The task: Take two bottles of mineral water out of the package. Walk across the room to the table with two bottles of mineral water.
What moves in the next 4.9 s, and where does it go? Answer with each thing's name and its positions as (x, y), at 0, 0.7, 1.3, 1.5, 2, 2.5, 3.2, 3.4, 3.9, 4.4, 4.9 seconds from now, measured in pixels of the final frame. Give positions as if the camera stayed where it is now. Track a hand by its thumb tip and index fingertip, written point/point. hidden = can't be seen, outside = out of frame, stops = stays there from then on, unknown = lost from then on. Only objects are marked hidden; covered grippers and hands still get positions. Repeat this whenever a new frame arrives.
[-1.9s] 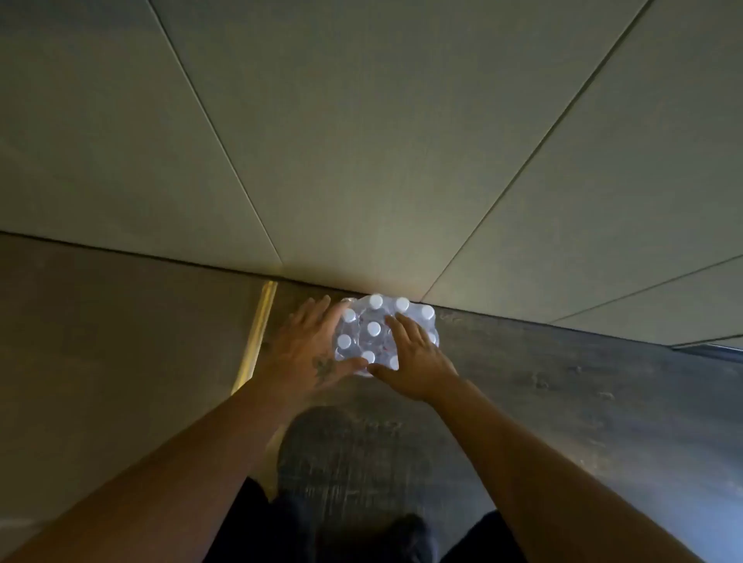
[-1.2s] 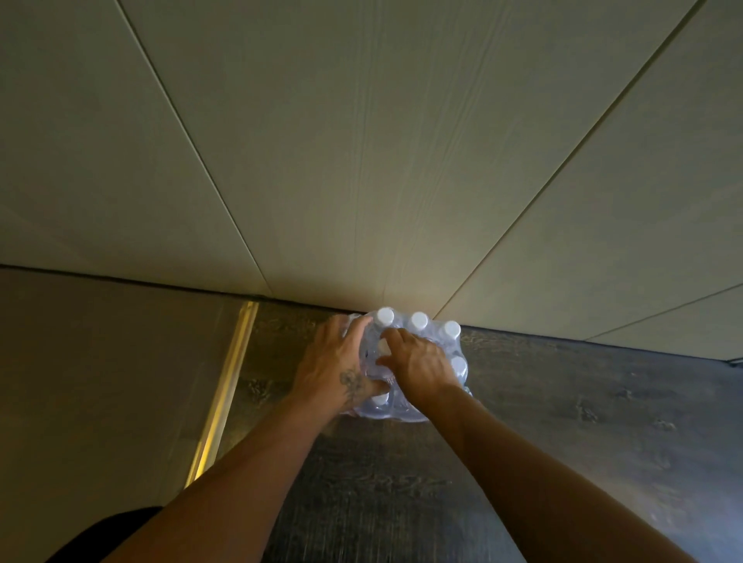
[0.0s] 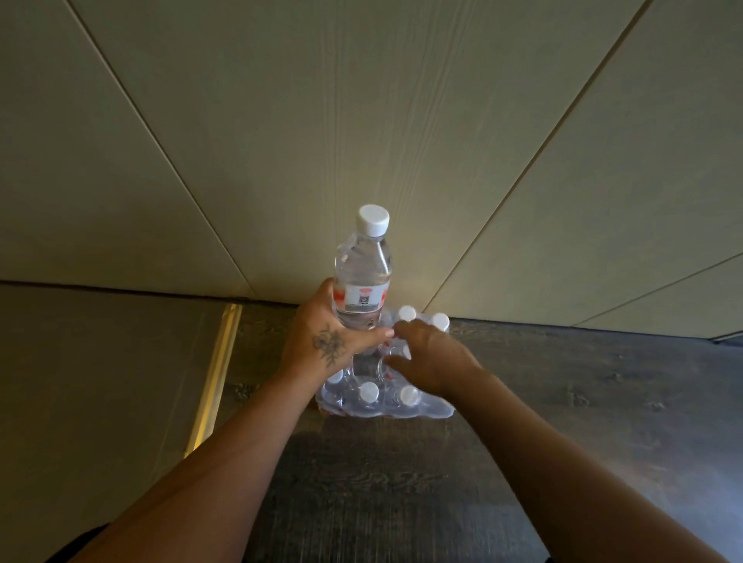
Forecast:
clear water bottle with white cap and red-white label: (362, 284) (362, 284) (371, 277) (368, 272) (361, 251) (370, 258) (374, 285) (364, 305) (387, 271) hidden hidden
clear water bottle with white cap and red-white label: (405, 355) (404, 352) (425, 288) (417, 283) (412, 278) (420, 289) (467, 312) (474, 324) (540, 295) hidden hidden
left hand: (398, 328)/(361, 292) (397, 328)/(362, 297) (400, 331)/(370, 287) (401, 324)/(374, 281) (406, 304)/(383, 271) (408, 312)/(378, 273) (423, 353)/(393, 310) (418, 375)/(388, 328) (493, 368)/(424, 312) unknown
right hand: (385, 354)/(387, 334) (406, 347)/(401, 327) (434, 268)/(440, 239) (417, 265)/(428, 238) (401, 311)/(410, 250) (384, 318)/(403, 281) (436, 366)/(436, 331) (456, 371)/(443, 343) (517, 368)/(482, 331) unknown

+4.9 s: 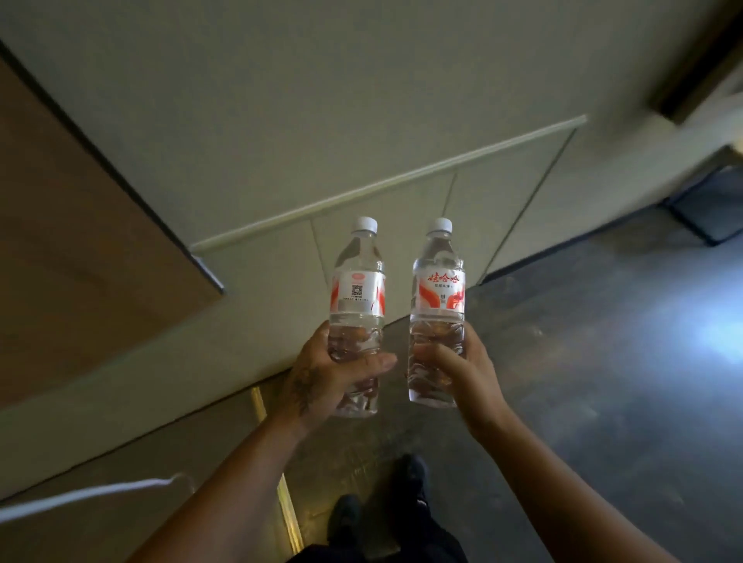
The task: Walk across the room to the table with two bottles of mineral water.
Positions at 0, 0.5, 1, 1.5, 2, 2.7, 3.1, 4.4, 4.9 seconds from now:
clear water bottle with white cap and red-white label: (356, 313) (669, 464) outside outside outside outside outside outside outside
clear water bottle with white cap and red-white label: (438, 310) outside outside outside outside outside outside outside outside
left hand: (390, 361)/(369, 322) outside/(666, 487) outside outside outside outside outside outside outside
right hand: (419, 353)/(425, 326) outside/(736, 559) outside outside outside outside outside outside outside

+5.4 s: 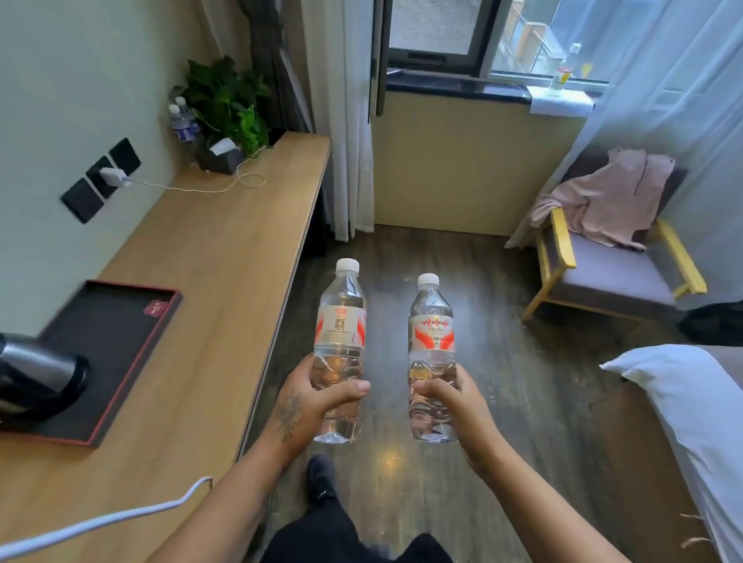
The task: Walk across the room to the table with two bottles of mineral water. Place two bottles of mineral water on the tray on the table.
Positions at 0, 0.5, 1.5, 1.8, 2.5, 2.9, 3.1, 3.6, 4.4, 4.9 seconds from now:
clear water bottle with white cap and red-white label: (340, 348) (346, 196) (308, 116) (242, 147) (146, 236) (116, 257) (103, 259) (72, 246) (6, 247) (41, 286)
clear water bottle with white cap and red-white label: (432, 354) (409, 218) (359, 123) (287, 140) (192, 202) (171, 218) (158, 222) (125, 216) (50, 220) (65, 261)
left hand: (366, 387)/(353, 361) (360, 212)/(355, 212) (333, 123)/(318, 132) (279, 145)/(255, 164) (194, 225)/(186, 248) (162, 241)/(154, 268) (150, 243)/(142, 269) (118, 229)/(106, 253) (49, 232)/(12, 251) (79, 275)/(39, 293)
right hand: (416, 387)/(417, 368) (392, 233)/(399, 237) (363, 132)/(355, 140) (302, 154)/(289, 161) (216, 212)/(202, 224) (192, 227)/(182, 241) (180, 234)/(176, 244) (148, 224)/(140, 236) (76, 233)/(63, 237) (91, 280)/(62, 272)

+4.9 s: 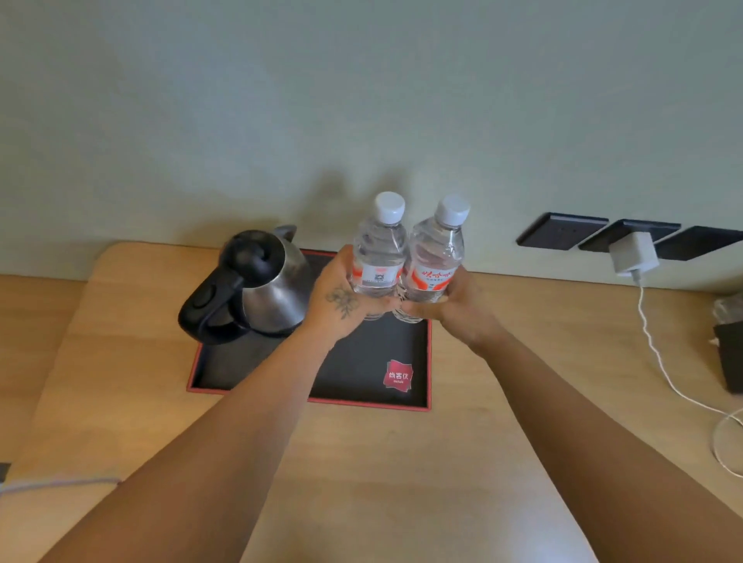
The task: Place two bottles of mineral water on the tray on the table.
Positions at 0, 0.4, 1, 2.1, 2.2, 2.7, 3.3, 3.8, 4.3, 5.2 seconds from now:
left hand: (403, 305)/(374, 255) (399, 303)/(381, 261) (401, 292)/(383, 246) (378, 241)/(406, 229) (382, 242)/(406, 226) (388, 238)/(395, 222) (408, 241)/(390, 218) (396, 254)/(391, 226) (397, 248)/(388, 226) (386, 302)/(363, 275)
right hand: (406, 310)/(417, 263) (406, 306)/(415, 267) (405, 295)/(421, 253) (439, 245)/(431, 221) (439, 245)/(433, 223) (440, 245)/(435, 228) (440, 247)/(437, 230) (431, 257)/(440, 232) (431, 256)/(442, 231) (411, 311)/(432, 284)

